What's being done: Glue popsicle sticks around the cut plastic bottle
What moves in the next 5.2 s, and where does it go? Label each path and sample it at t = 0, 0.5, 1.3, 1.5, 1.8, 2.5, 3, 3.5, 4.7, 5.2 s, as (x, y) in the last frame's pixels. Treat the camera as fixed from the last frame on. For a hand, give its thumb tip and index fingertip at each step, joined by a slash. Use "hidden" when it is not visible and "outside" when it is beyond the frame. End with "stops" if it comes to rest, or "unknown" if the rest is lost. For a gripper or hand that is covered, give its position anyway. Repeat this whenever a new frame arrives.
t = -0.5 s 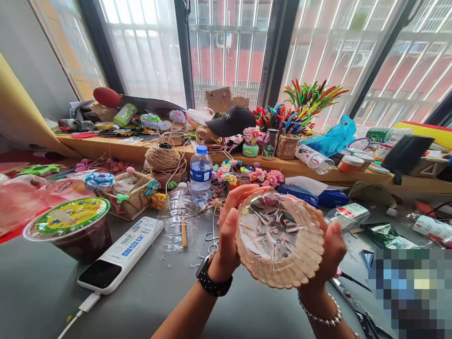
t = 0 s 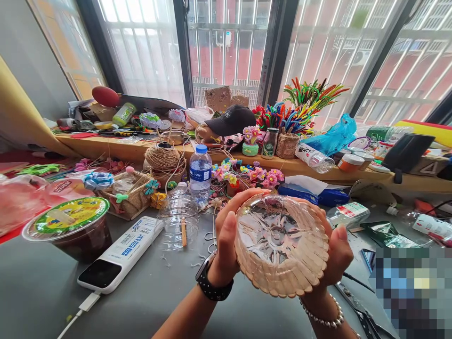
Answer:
cut plastic bottle covered in popsicle sticks: (281, 245) (273, 234) (263, 214) (261, 210) (243, 213) (247, 251) (237, 252) (235, 253) (234, 252) (243, 249)
wooden popsicle stick: hidden hidden hidden hidden hidden (297, 220) (278, 228) (257, 250) (248, 249) (253, 249)
left hand: (233, 212)/(263, 194) (232, 208)/(255, 189) (220, 183)/(240, 173) (227, 179)/(240, 176) (219, 178)/(225, 186) (264, 223)/(253, 227) (248, 249)/(242, 234) (248, 243)/(234, 238) (253, 242)/(249, 213) (240, 278)/(251, 211)

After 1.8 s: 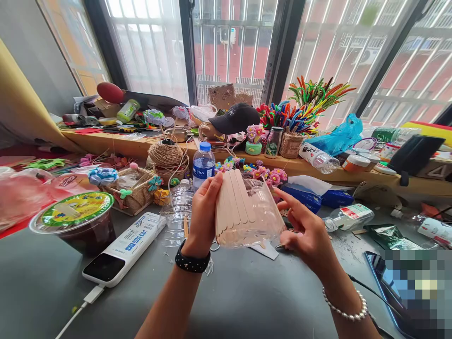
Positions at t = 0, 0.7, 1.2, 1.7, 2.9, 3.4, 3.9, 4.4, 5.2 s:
cut plastic bottle covered in popsicle sticks: (247, 211) (251, 250) (240, 250) (238, 251) (237, 250) (246, 247) (247, 247) (248, 249) (250, 252)
wooden popsicle stick: hidden (302, 220) (282, 227) (261, 249) (251, 248) (256, 247) (257, 247) (258, 253) (260, 256)
left hand: (224, 176)/(229, 183) (268, 221)/(257, 225) (252, 247)/(245, 233) (252, 241)/(237, 236) (256, 240)/(252, 212) (244, 276)/(255, 209) (246, 274)/(255, 211) (245, 279)/(254, 219) (248, 288)/(258, 223)
right hand: (277, 227)/(277, 190) (307, 199)/(296, 198) (291, 210)/(288, 209) (259, 228)/(258, 220) (250, 225)/(253, 220) (255, 219)/(258, 217) (255, 219)/(258, 220) (251, 224)/(251, 223) (250, 227)/(254, 236)

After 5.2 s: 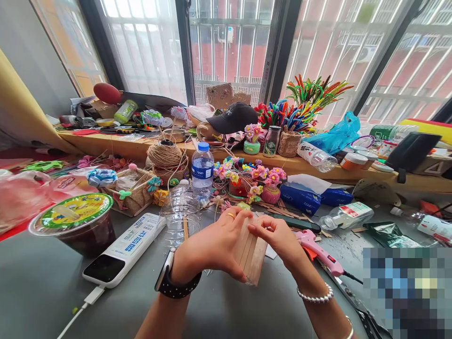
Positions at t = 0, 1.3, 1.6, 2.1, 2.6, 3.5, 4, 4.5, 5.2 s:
cut plastic bottle covered in popsicle sticks: (249, 250) (234, 254) (234, 264) (241, 260) stops
wooden popsicle stick: (258, 254) (259, 250) (272, 213) (263, 215) (250, 204) (263, 205) (270, 206) (268, 204) (268, 199)
pink hot glue gun: (316, 249) (316, 249) (316, 249) (316, 249) (317, 226) (317, 196) (317, 195) (316, 195) (324, 193)
left hand: (247, 287)/(257, 222) (245, 273)/(243, 272) (262, 252)/(252, 244) (252, 219)/(252, 221) (240, 202)/(240, 209) (251, 206)/(251, 203) (259, 208)/(259, 204) (260, 208)/(262, 201) (258, 206)/(261, 196)
right hand: (249, 226)/(253, 235) (257, 230)/(258, 236) (290, 203)/(283, 209) (279, 207)/(272, 208) unknown

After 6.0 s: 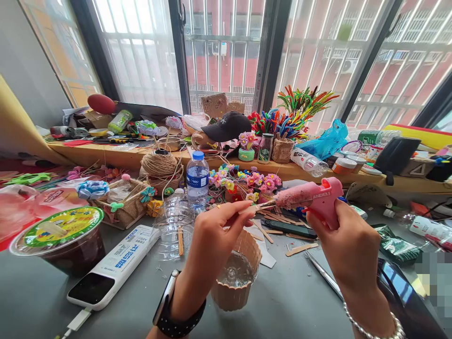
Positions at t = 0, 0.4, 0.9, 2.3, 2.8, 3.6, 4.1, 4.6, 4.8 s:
pink hot glue gun: (316, 198) (319, 196) (320, 196) (321, 195) (323, 195) (326, 195) stops
right hand: (310, 208)/(322, 209) (311, 208)/(323, 213) (313, 208)/(324, 211) (315, 207)/(325, 206) (317, 207)/(328, 209) (317, 207)/(332, 210) (318, 208)/(329, 209) (318, 208)/(330, 205) (320, 208)/(333, 202)

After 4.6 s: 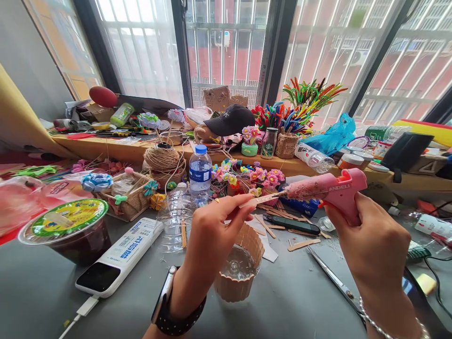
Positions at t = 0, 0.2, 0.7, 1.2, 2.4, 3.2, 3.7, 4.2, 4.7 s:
pink hot glue gun: (334, 189) (334, 189) (344, 191) (337, 189) (339, 189) (345, 191) (340, 189) stops
right hand: (325, 204)/(337, 201) (327, 204)/(340, 198) (327, 203)/(344, 205) (325, 203)/(340, 202) (327, 204)/(343, 200) (325, 203)/(348, 209) (328, 203)/(344, 205) (327, 204)/(343, 198) (326, 203)/(346, 198)

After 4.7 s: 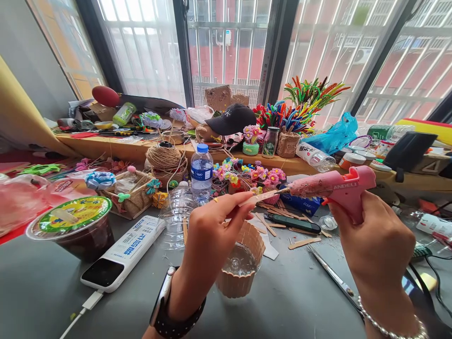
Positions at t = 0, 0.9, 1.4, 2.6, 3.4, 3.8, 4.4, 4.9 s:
wooden popsicle stick: (263, 196) (262, 197) (265, 199) (263, 199) (259, 198) (256, 195) (316, 233) (288, 315)
pink hot glue gun: (341, 186) (338, 188) (329, 189) (329, 191) (337, 191) (345, 188) (379, 204) (375, 201)
left hand: (252, 206)/(254, 196) (248, 202)/(253, 197) (256, 206)/(259, 201) (257, 207)/(259, 198) (254, 202)/(253, 195) (248, 199)/(249, 192) (277, 233)/(277, 223) (272, 319)/(274, 309)
right hand: (327, 201)/(347, 197) (324, 201)/(339, 210) (318, 202)/(333, 197) (321, 206)/(332, 204) (319, 201)/(340, 206) (327, 200)/(347, 201) (362, 212)/(381, 217) (360, 211)/(377, 215)

